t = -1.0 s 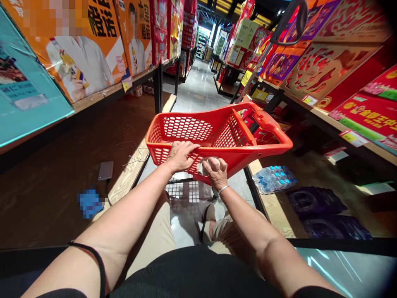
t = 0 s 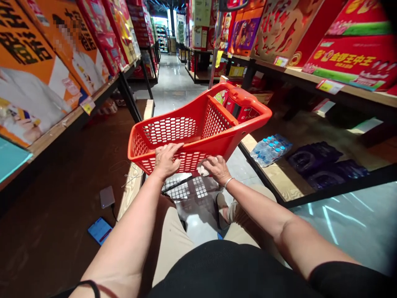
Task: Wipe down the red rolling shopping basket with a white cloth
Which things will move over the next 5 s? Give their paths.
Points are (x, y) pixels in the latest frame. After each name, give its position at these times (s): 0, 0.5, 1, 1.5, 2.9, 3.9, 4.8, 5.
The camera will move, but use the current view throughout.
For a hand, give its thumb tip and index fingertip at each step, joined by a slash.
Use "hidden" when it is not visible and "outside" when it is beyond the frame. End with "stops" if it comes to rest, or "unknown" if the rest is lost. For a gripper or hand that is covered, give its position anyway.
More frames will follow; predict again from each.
red rolling shopping basket: (194, 141) (194, 140) (192, 139) (190, 137) (191, 136) (190, 135) (186, 132) (184, 134)
white cloth: (203, 170) (212, 156) (225, 129) (222, 127) (226, 127) (219, 146) (205, 149) (251, 114)
left hand: (177, 158)/(183, 144) (177, 158)/(182, 144) (178, 158)/(183, 144) (177, 157)/(182, 143) (199, 150)/(197, 139) (189, 146)/(189, 137) (184, 146)/(187, 136) (185, 146)/(186, 138)
right hand: (208, 167)/(203, 164) (216, 160)/(215, 146) (234, 132)/(229, 118) (233, 124)/(222, 114) (231, 131)/(225, 122) (223, 151)/(218, 147) (214, 152)/(208, 147) (249, 123)/(246, 110)

